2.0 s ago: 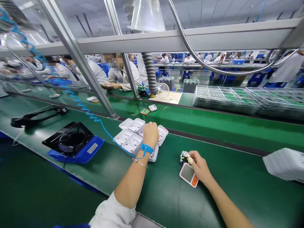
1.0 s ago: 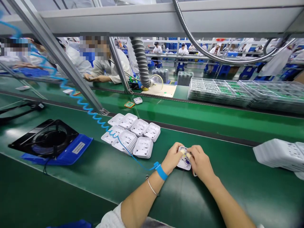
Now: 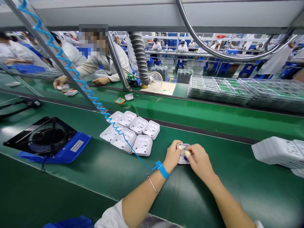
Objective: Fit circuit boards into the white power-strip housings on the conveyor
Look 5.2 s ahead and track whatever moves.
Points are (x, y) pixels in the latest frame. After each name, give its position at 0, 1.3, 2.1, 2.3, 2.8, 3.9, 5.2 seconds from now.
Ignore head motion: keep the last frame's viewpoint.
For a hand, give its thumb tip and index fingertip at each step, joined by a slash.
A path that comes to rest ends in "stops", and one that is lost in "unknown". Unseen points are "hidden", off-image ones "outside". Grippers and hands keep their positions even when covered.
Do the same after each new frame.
orange-framed circuit board with display: hidden (195, 152) (193, 163) (192, 166) (191, 173) (186, 116) (177, 105)
white plastic housing: (183, 155) (177, 152) (179, 153) (179, 154) (181, 155) (190, 108) (185, 103)
left hand: (180, 147)/(183, 146) (182, 149)/(185, 145) (179, 148)/(184, 142) (181, 149)/(187, 144) (181, 148)/(186, 145) (176, 143)/(178, 139) (184, 152)/(187, 151)
right hand: (189, 152)/(187, 151) (185, 154)/(184, 157) (185, 155)/(188, 150) (185, 158)/(184, 148) (185, 157)/(187, 154) (194, 121)/(194, 119) (182, 148)/(181, 148)

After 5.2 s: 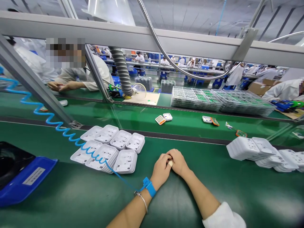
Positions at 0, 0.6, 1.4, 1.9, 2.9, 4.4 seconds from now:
orange-framed green circuit board: (241, 134) (241, 134) (241, 134) (241, 134) (241, 134) (163, 182)
left hand: (170, 162)/(173, 161) (170, 162)/(173, 161) (171, 165)/(175, 162) (170, 164)/(175, 162) (160, 157)/(162, 157) (171, 167)/(171, 164)
right hand: (169, 158)/(167, 158) (169, 158)/(167, 158) (208, 130)/(207, 129) (214, 128)/(217, 128) (187, 163)/(187, 162) (178, 165)/(177, 167)

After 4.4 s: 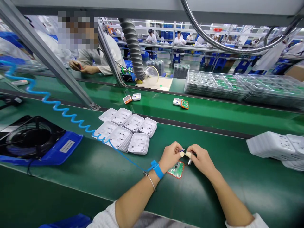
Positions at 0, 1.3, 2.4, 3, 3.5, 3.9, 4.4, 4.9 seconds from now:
orange-framed green circuit board: (176, 169) (177, 170) (177, 161) (177, 160) (185, 164) (186, 167) (186, 166) (197, 154)
white plastic housing: hidden hidden (115, 138) (119, 135) (179, 149) (178, 152) stops
left hand: (183, 154)/(182, 151) (182, 156)/(184, 156) (169, 149)/(172, 147) (110, 130)/(112, 132) (173, 148)/(178, 137) (176, 150)/(178, 143) (173, 149)/(176, 146) (174, 145)/(178, 145)
right hand: (189, 152)/(189, 154) (189, 154)/(187, 157) (180, 144)/(183, 146) (181, 146)/(180, 146) (187, 149)/(183, 145) (187, 150)/(181, 147) (182, 149)/(181, 146) (180, 152)/(178, 154)

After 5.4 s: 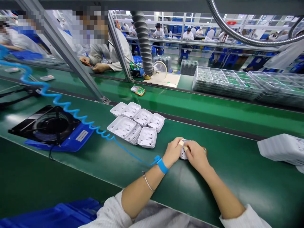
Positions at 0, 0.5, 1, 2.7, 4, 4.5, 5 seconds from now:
orange-framed green circuit board: (205, 151) (210, 152) (229, 154) hidden (150, 94) stops
white plastic housing: (184, 149) (188, 149) (196, 149) hidden (163, 92) stops
left hand: (182, 142)/(185, 140) (182, 142)/(185, 140) (181, 141)/(181, 137) (179, 139)/(181, 133) (184, 148)/(188, 146) stops

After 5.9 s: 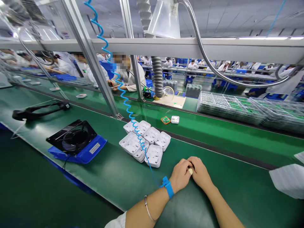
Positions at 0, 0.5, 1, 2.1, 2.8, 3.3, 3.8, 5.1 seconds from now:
stack of white housings: (300, 156) (300, 156) (300, 156) (300, 156) (262, 137) (255, 137) (222, 138) (164, 138)
left hand: (190, 170)/(193, 169) (189, 167)/(193, 166) (189, 164)/(193, 163) (190, 160)/(193, 162) (190, 161)/(194, 161) (191, 160)/(194, 161) (193, 163)/(194, 151) (187, 176)/(188, 163)
right hand: (191, 166)/(187, 164) (193, 163)/(188, 161) (192, 160)/(187, 159) (192, 161)/(186, 158) (260, 137)/(279, 134) (251, 144)/(266, 138) (220, 147)/(229, 137) (182, 130)/(185, 126)

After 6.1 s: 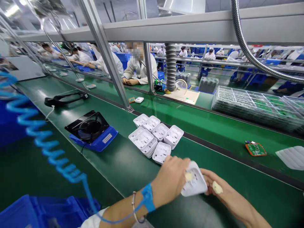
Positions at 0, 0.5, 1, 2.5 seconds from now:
small stack of white housings: (194, 179) (154, 123) (156, 121) (151, 122)
orange-framed green circuit board: (256, 149) (256, 149) (256, 149) (215, 135)
left hand: (183, 170)/(189, 159) (159, 124)/(154, 124) (160, 124)/(156, 120) (210, 198)/(219, 188)

